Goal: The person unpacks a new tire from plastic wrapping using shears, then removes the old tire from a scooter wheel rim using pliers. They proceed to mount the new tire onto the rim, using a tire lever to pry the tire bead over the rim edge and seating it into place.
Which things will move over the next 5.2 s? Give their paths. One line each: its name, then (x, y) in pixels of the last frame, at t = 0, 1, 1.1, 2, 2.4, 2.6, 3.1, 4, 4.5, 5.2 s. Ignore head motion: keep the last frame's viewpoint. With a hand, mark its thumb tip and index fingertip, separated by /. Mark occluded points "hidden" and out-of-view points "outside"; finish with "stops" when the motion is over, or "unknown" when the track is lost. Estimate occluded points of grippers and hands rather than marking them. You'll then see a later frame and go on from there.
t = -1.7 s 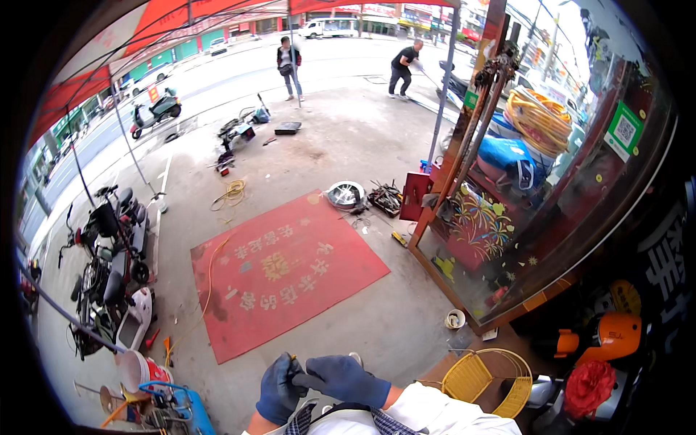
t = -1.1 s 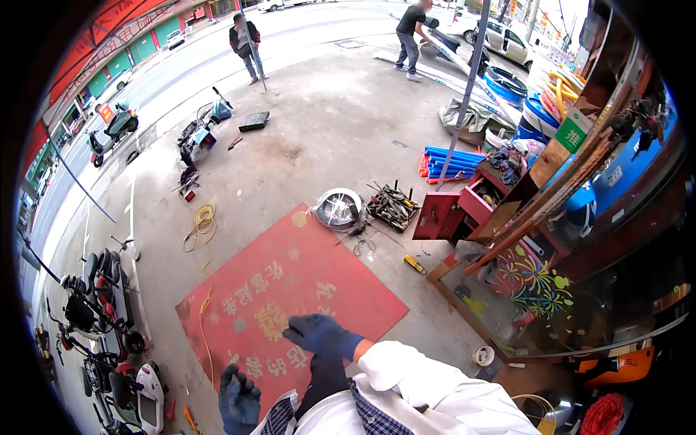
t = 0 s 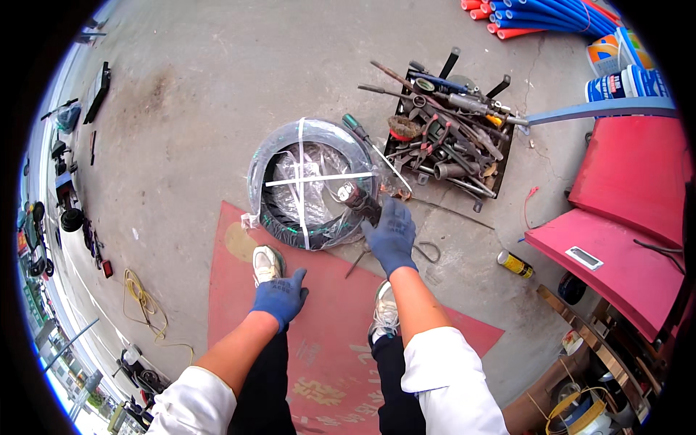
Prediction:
new tire in plastic wrap: (311, 184) (316, 177) (312, 175) (235, 231) (239, 236) (225, 228) (278, 232) (326, 239) (314, 248) (303, 256)
large metal shears: (419, 248) (419, 248) (405, 245) (389, 245) (390, 243) (383, 236) (435, 164) (412, 296) (391, 309) (377, 286)
cordless impact wrench: (362, 203) (498, 146) stops
left hand: (306, 292)/(300, 271) (339, 241)/(327, 225) (335, 245)/(321, 228) (179, 269)/(197, 266) (197, 279)/(201, 295) (204, 265)/(211, 274) (336, 299)/(318, 273) (343, 317)/(333, 296) (365, 325)/(345, 304) (363, 319)/(349, 312)
right hand: (368, 219)/(388, 199) (428, 263)/(444, 247) (407, 268)/(426, 242) (403, 263)/(415, 243) (401, 262)/(408, 244) (402, 257)/(400, 249) (493, 185)/(426, 196) (419, 322)/(421, 332) (426, 318)/(393, 341) (415, 276)/(379, 306)

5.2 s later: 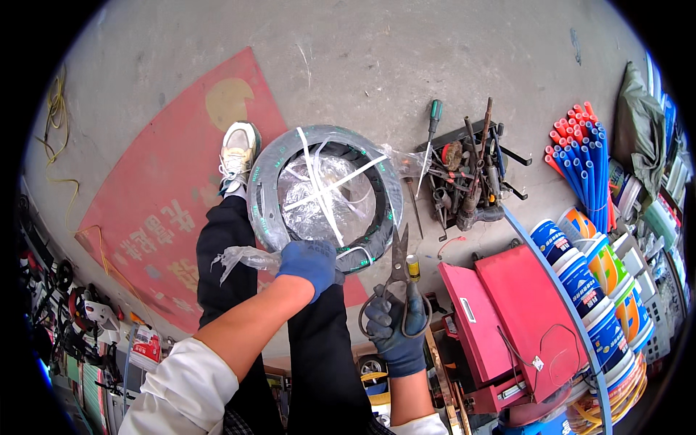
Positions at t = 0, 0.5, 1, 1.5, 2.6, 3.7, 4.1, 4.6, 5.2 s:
new tire in plastic wrap: (325, 199) (325, 200) (323, 199) (323, 199) (320, 198) (292, 198) stops
large metal shears: (398, 281) (388, 283) (395, 272) (405, 260) (403, 217) (381, 201) (392, 193) (381, 200) (378, 217)
left hand: (339, 276)/(322, 259) (343, 277)/(325, 258) (342, 277)/(324, 257) (339, 277)/(324, 261) (334, 276)/(317, 253) (248, 270)/(247, 230) (250, 271)/(251, 229) (251, 271)/(250, 231) (244, 264)/(248, 229)
right hand: (417, 284)/(382, 288) (400, 291)/(374, 301) (403, 280)/(385, 291) (402, 273)/(396, 282) (403, 241)/(417, 230) (384, 223)/(404, 204) (410, 208)/(418, 191) (382, 218)/(403, 207) (368, 238)/(400, 234)

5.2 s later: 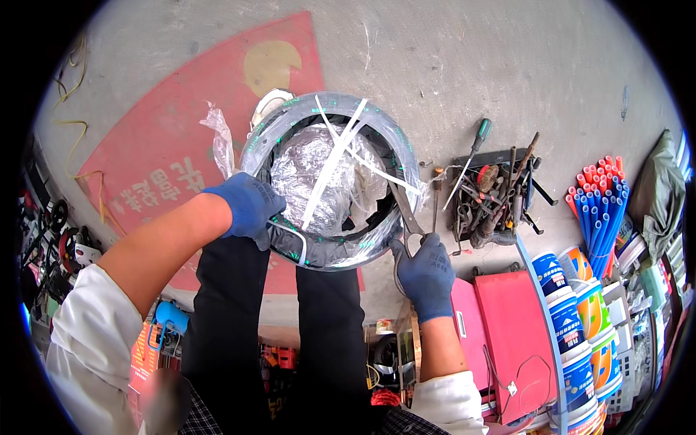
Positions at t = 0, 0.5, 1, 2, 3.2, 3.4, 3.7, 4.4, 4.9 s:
large metal shears: (409, 223) (403, 241) (401, 221) (396, 161) (414, 211) (412, 208) (416, 198) (429, 188) (435, 184)
left hand: (263, 247)/(272, 208) (274, 228)/(273, 203) (270, 214)/(274, 201) (284, 219)/(287, 198) (311, 201)/(290, 203) (311, 209)/(291, 212) stops
right hand: (395, 242)/(426, 245) (399, 244)/(395, 265) (387, 237)/(417, 241) (385, 178)/(410, 170) (398, 234)/(435, 231) (397, 232)/(432, 225) (405, 221)/(436, 205) (437, 213)/(453, 184) (446, 204)/(455, 173)

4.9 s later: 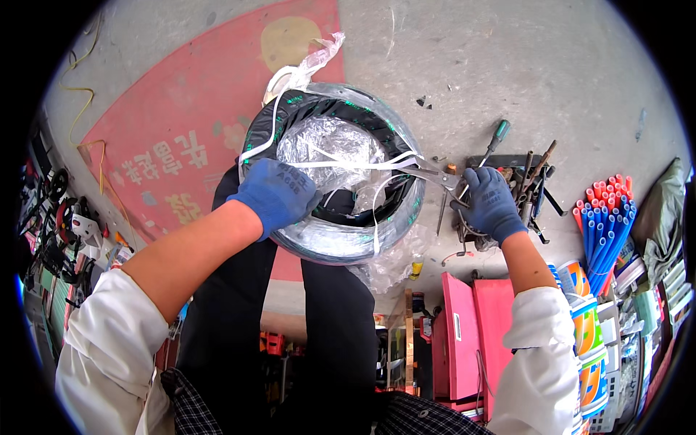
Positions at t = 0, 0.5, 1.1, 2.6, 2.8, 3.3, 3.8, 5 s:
new tire in plastic wrap: (332, 173) (331, 173) (332, 170) (332, 169) (335, 169) (339, 176) (330, 179) (310, 167)
large metal shears: (446, 181) (430, 195) (433, 206) (422, 180) (424, 179) (419, 211) (430, 200) (395, 169)
left hand: (318, 196)/(297, 197) (316, 198)/(294, 196) (313, 195)/(294, 194) (365, 220)/(341, 216) (387, 231)/(365, 223) (346, 228)/(316, 214) (342, 230)/(311, 217) (282, 198)/(254, 186)
right hand: (455, 202)/(467, 171) (428, 216)/(454, 200) (421, 232)/(452, 229) (412, 197)/(436, 192) (415, 195)/(433, 198) (404, 223)/(432, 230) (418, 217)/(448, 216) (386, 187)/(413, 185)

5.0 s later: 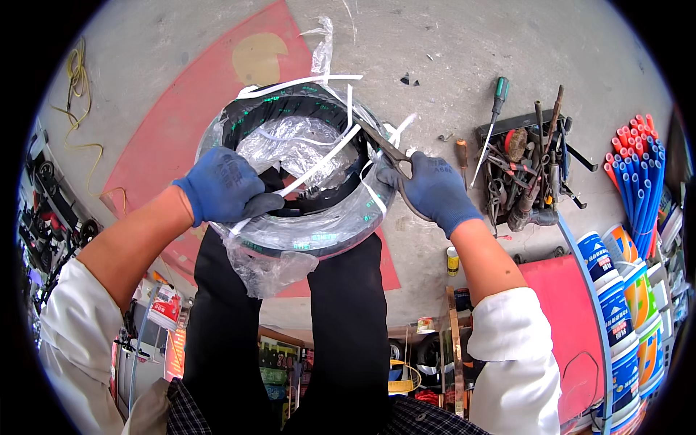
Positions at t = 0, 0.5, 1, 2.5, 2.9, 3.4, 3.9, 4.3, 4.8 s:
new tire in plastic wrap: (297, 170) (297, 166) (317, 168) (320, 164) (302, 163) (279, 158) (316, 168) (293, 168) (302, 173)
large metal shears: (394, 156) (392, 152) (423, 180) (428, 183) (419, 173) (379, 151) (423, 173) (389, 135) (424, 270)
left hand: (273, 207)/(244, 200) (354, 210)/(342, 210) (327, 210)/(309, 204) (304, 199)/(280, 193) (279, 192)/(252, 183) (314, 215)/(300, 210) (330, 210)/(307, 208) (292, 204)/(265, 211) (324, 221)/(300, 233)
right hand: (386, 175)/(420, 169) (390, 172)/(417, 164) (414, 202)/(450, 200) (422, 212)/(455, 208) (405, 197)/(445, 193) (369, 176)/(408, 165) (406, 199)/(453, 194) (375, 155)/(420, 151) (439, 274)/(421, 309)

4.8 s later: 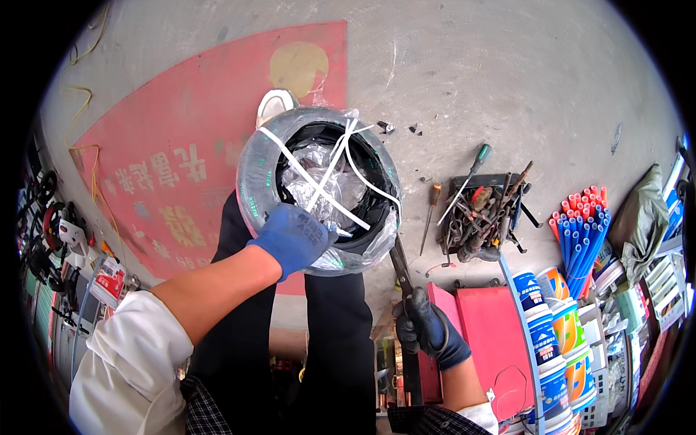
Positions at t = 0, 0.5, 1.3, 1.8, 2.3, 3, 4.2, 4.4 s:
new tire in plastic wrap: (319, 190) (319, 194) (323, 194) (328, 194) (332, 195) (334, 193) (398, 181) (385, 162)
large metal shears: (406, 285) (412, 265) (407, 217) (406, 208) (407, 201) (404, 174) (434, 232) (412, 234)
left hand: (331, 236)/(305, 242) (342, 240)/(325, 244) (341, 237)/(318, 243) (338, 235)/(315, 241) (343, 235)/(319, 242) (342, 232)/(316, 239) (391, 192)/(374, 201) (363, 155)/(359, 177)
right hand: (419, 290)/(398, 314) (431, 260)/(404, 292) (392, 240)/(428, 231) (399, 233)/(425, 218) (404, 216)/(425, 213) (399, 189)/(421, 177) (426, 227)/(420, 232) (406, 255)/(417, 251)

